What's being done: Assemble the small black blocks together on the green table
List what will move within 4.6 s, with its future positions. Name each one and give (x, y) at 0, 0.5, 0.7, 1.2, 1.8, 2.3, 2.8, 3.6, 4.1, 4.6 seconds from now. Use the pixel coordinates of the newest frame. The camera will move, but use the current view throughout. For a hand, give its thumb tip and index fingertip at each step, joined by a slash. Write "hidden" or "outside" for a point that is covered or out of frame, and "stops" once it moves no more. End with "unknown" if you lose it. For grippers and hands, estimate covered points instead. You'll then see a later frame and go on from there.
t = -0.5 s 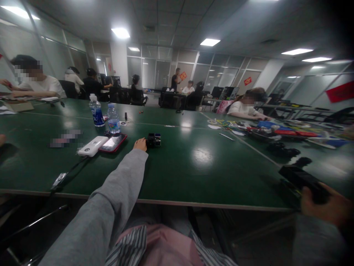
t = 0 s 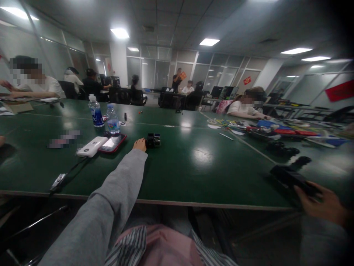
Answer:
black toy car: hidden (263, 168) (224, 159) (165, 140) (167, 138) (169, 137) stops
small green toy vehicle: (157, 140) (157, 140) (157, 140) (157, 140) (157, 140) (157, 140) (158, 141) (208, 167) (233, 171) (283, 180)
left hand: (145, 144)/(147, 141) (146, 144)/(147, 141) (146, 144)/(147, 141) (145, 144)/(147, 141) (146, 144)/(147, 142) (145, 144)/(147, 141) (145, 144)/(147, 142) (145, 144)/(147, 141) (145, 144)/(147, 139) (148, 144)/(154, 138)

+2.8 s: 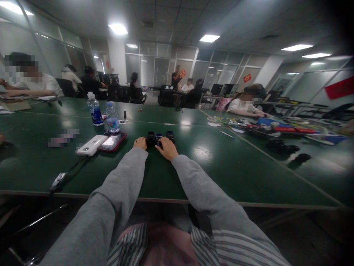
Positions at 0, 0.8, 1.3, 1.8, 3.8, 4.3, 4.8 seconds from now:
black toy car: (150, 138) (150, 138) (150, 138) (156, 143) hidden (273, 176) (160, 149)
small green toy vehicle: (159, 139) (209, 165) (235, 170) (289, 178) (289, 178) hidden hidden
left hand: (145, 142)/(147, 140) (145, 142)/(147, 140) (145, 143)/(147, 137) (148, 142)/(154, 136) stops
right hand: (157, 146)/(158, 140) (218, 174)/(214, 162) unknown

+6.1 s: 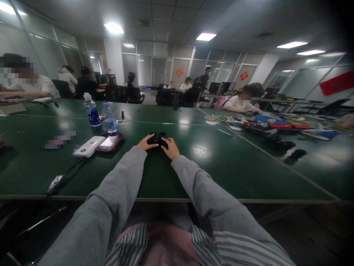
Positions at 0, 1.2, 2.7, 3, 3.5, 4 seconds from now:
left hand: (157, 146)/(154, 134) (154, 135)/(150, 139) (156, 140)/(152, 137) stops
right hand: (163, 147)/(162, 138) (156, 151)/(154, 144) (165, 141)/(165, 136) (166, 141)/(165, 136) (166, 141)/(165, 137) (160, 139)/(163, 133)

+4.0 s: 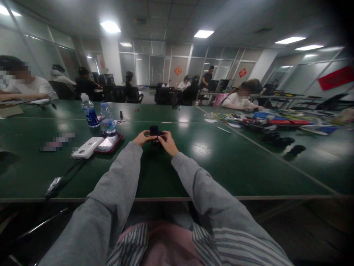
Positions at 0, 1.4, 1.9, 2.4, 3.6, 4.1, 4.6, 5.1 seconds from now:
black toy car: (154, 135) (157, 132) (157, 133) (157, 132) (150, 138) (146, 139) (146, 137) (143, 137)
left hand: (156, 137)/(152, 132) (157, 136)/(153, 131) (158, 136)/(154, 131) (158, 135)/(154, 130) (152, 137)/(148, 134) (148, 136)/(145, 138) (151, 135)/(151, 131) (163, 140)/(157, 133)
right hand: (158, 138)/(162, 132) (159, 137)/(163, 132) (160, 137)/(164, 133) (160, 137)/(164, 132) (168, 133)/(172, 129) (158, 144)/(165, 132) (158, 145)/(162, 135) (158, 147)/(162, 136)

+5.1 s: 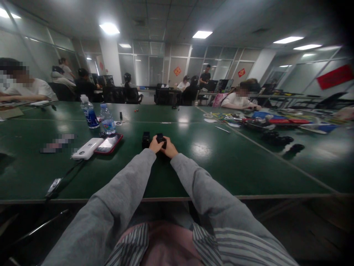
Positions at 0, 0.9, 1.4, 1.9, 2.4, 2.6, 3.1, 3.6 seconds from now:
left hand: (164, 141)/(157, 134) (163, 139)/(155, 131) (164, 139)/(158, 130) (164, 139)/(159, 133) (158, 136)/(157, 129) (151, 131)/(153, 125) (148, 134)/(146, 132) (154, 145)/(149, 133)
right hand: (159, 148)/(163, 137) (163, 139)/(164, 136) (166, 138)/(168, 135) (166, 137)/(169, 136) (166, 138)/(170, 137) (167, 138)/(171, 138) (170, 139)/(171, 138) (164, 144)/(168, 135)

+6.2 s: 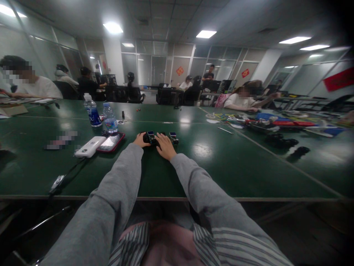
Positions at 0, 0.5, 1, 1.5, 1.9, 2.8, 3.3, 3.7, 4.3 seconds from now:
right hand: (159, 146)/(156, 137) (156, 147)/(155, 141) (158, 145)/(156, 141) (160, 144)/(159, 138) (165, 146)/(162, 137) (166, 145)/(167, 132) (176, 145)/(176, 138) (173, 144)/(173, 138) (173, 144)/(172, 138)

